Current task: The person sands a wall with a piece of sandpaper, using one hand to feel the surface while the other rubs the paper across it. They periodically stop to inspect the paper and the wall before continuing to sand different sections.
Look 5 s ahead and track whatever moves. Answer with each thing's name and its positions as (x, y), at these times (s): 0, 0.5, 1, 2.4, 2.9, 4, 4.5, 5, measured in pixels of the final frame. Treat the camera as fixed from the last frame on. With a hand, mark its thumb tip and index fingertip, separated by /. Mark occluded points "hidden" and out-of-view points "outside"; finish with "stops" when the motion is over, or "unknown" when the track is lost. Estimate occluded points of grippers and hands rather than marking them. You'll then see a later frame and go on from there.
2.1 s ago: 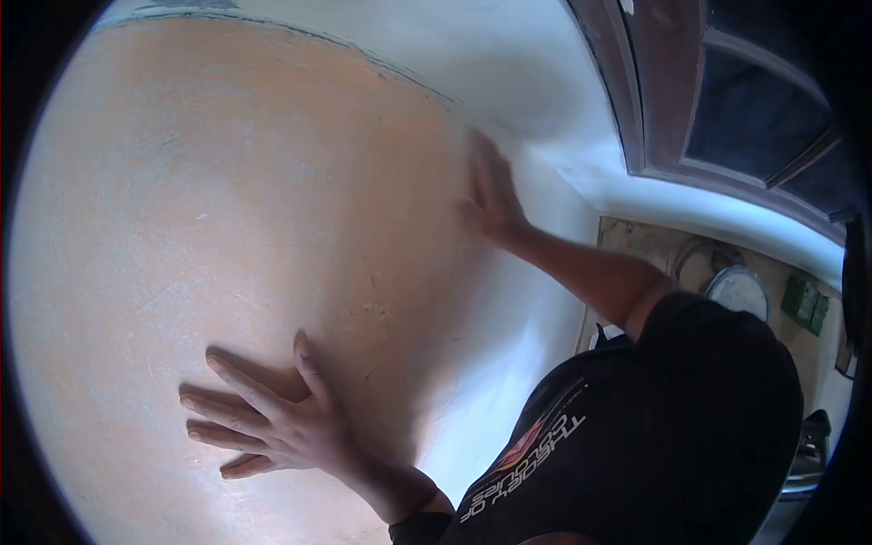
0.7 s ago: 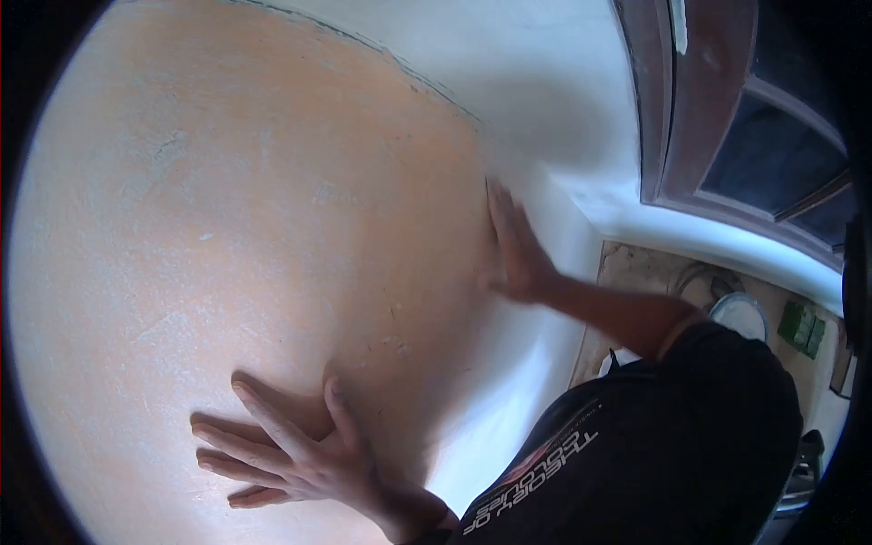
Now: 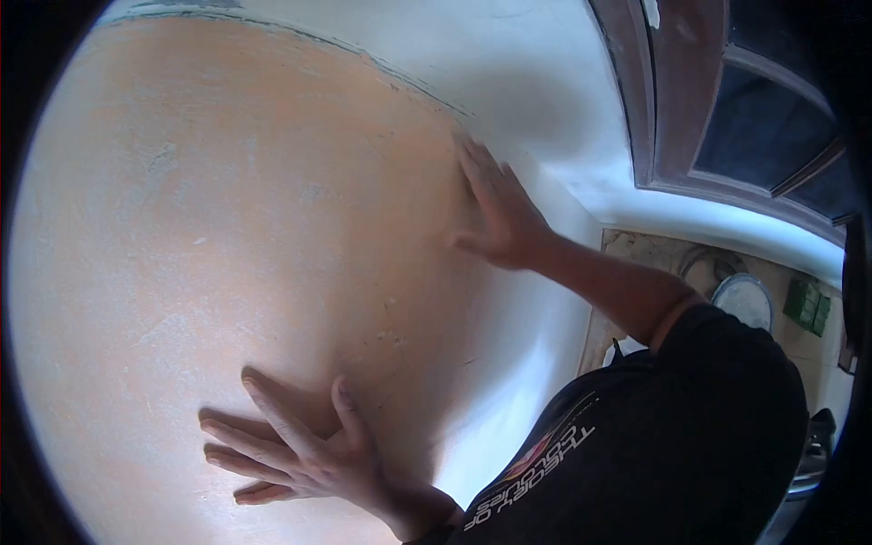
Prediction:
small piece of sandpaper: (476, 189) (473, 189) hidden (445, 400) (451, 338) (509, 250) (492, 304) (501, 276)
left hand: (339, 379)/(243, 383) (340, 376)/(251, 377) (361, 384)/(269, 373) (419, 525)/(389, 521) (414, 524)/(384, 519) (413, 454)/(355, 472) (419, 451)/(366, 463) (426, 448)/(384, 452)
right hand: (444, 247)/(466, 146) (463, 279)/(479, 180) (452, 279)/(482, 199) (430, 432)/(449, 372) (419, 375)/(464, 304) (482, 285)/(521, 231) (472, 354)/(502, 284) (486, 311)/(519, 253)

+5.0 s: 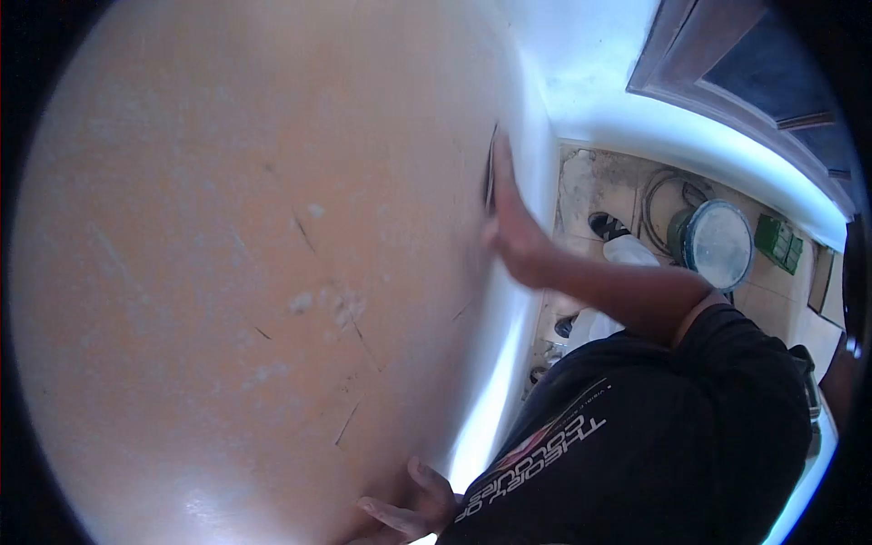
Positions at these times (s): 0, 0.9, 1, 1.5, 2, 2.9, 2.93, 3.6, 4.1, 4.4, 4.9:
small piece of sandpaper: (490, 170) (454, 127) (443, 153) (378, 328) (435, 334) (483, 258) (485, 241) (483, 274) (501, 177) (471, 287) (492, 169)
left hand: (418, 453)/(361, 486) (418, 456)/(360, 478) (422, 456)/(363, 478) (434, 473)/(383, 484) (434, 460)/(381, 478) (417, 424)/(375, 442) (422, 424)/(380, 441) (484, 443)/(474, 443) (464, 429)/(439, 434) (447, 417)/(422, 417) (450, 425)/(434, 423)
right hand: (478, 224)/(508, 141) (421, 250)/(474, 88) unknown

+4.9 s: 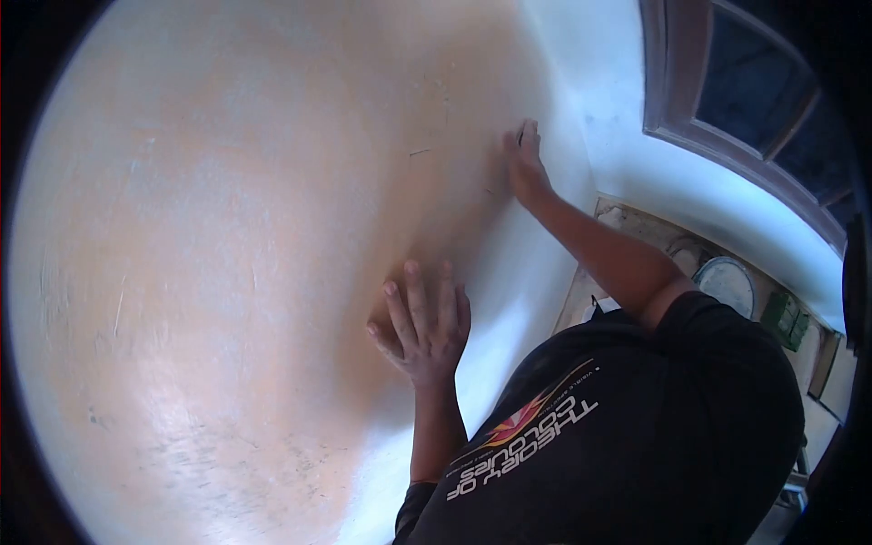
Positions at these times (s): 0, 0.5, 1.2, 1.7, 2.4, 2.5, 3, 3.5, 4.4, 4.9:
small piece of sandpaper: (520, 135) (494, 168) (452, 222) (479, 232) (488, 302) (491, 305) (513, 299) (530, 302) (452, 425) (385, 429)
left hand: (449, 287)/(440, 266) (446, 322)/(457, 309) (449, 324)/(450, 310) (476, 359)/(464, 345) (489, 318)/(488, 312) (500, 320)/(496, 316) (515, 317)/(500, 297) (530, 322)/(512, 298) (438, 418)/(425, 421) (407, 409)/(380, 432)
right hand: (481, 160)/(525, 131) (443, 209)/(487, 134) (475, 249)/(452, 226) (509, 235)/(489, 234) (520, 313)/(517, 304) (520, 314)/(515, 303) (530, 292)/(521, 224) (545, 295)/(533, 270) (428, 308)/(410, 312) (311, 398)/(288, 406)

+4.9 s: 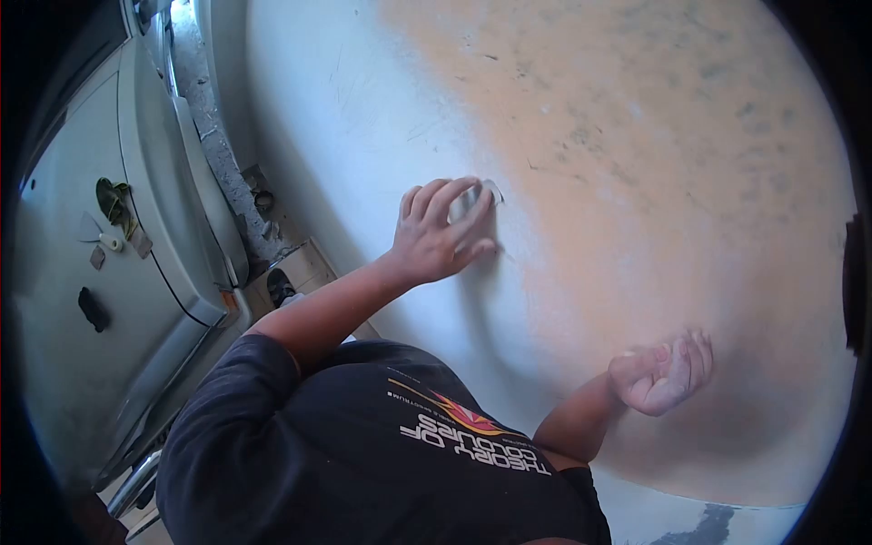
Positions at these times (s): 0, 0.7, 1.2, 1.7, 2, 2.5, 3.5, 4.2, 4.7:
small piece of sandpaper: (482, 198) (491, 220) (461, 177) (471, 199) hidden hidden (467, 169) (406, 90) outside
left hand: (486, 241)/(488, 194) (473, 282)/(488, 203) (484, 271)/(447, 174) (475, 269)/(458, 172) unknown
right hand: (668, 354)/(686, 343) (674, 345)/(688, 336) (648, 411)/(660, 376) (689, 380)/(618, 425) (671, 412)/(656, 453) (675, 427)/(663, 467) (526, 277)/(564, 239) (530, 290)/(559, 257) (587, 279)/(634, 276)

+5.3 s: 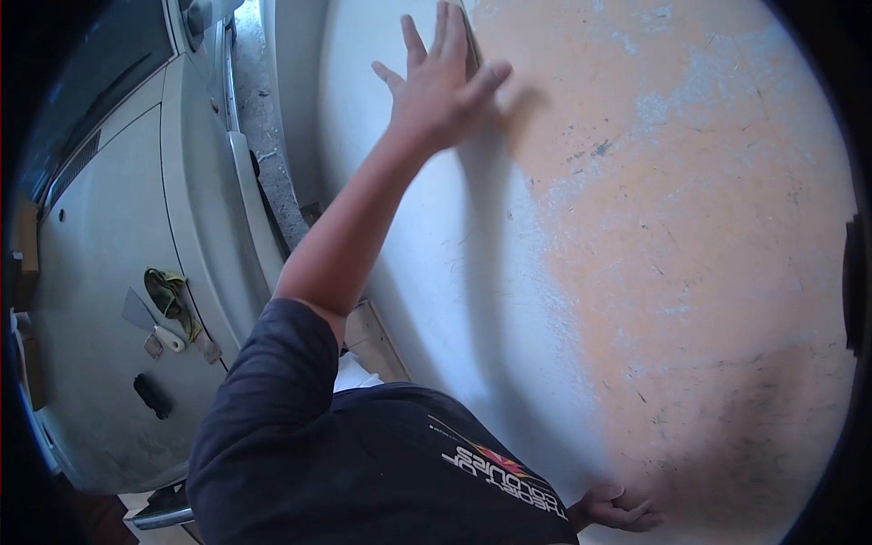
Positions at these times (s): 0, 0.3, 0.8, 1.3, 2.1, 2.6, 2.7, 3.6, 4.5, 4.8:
small piece of sandpaper: (469, 35) (497, 160) (506, 137) (510, 221) (580, 328) (585, 380) (577, 318) (586, 391) (583, 403) (581, 410)
left hand: (526, 105)/(455, 22) (534, 264)/(482, 142) (534, 264)/(490, 129) (540, 337)/(509, 226) (568, 406)/(570, 329) (599, 416)/(577, 351) (607, 367)/(552, 295) (599, 426)/(580, 368) (576, 445)/(575, 401) (591, 444)/(573, 395)
right hand: (627, 490)/(655, 500) (626, 487)/(654, 501) (631, 477)/(666, 485) (642, 464)/(675, 465) (706, 488)/(742, 465) (741, 523)/(758, 488) (743, 525)/(757, 492) (725, 533)/(728, 514) (717, 516)/(735, 491) (727, 523)/(750, 501)

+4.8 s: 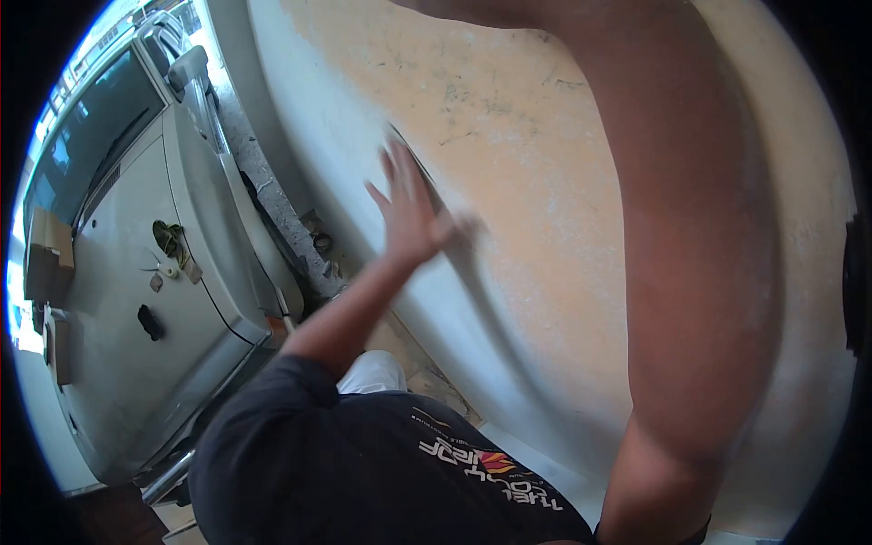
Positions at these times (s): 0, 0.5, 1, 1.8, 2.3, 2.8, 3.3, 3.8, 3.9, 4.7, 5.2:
small piece of sandpaper: (411, 157) (476, 241) (471, 242) (281, 13) outside outside outside (255, 4) (266, 4) outside outside
left hand: (475, 217)/(399, 148) (481, 270)/(477, 232) (458, 240)/(460, 211) (279, 13)/(270, 13) outside outside outside outside/(258, 7) (296, 11)/(270, 9) outside outside

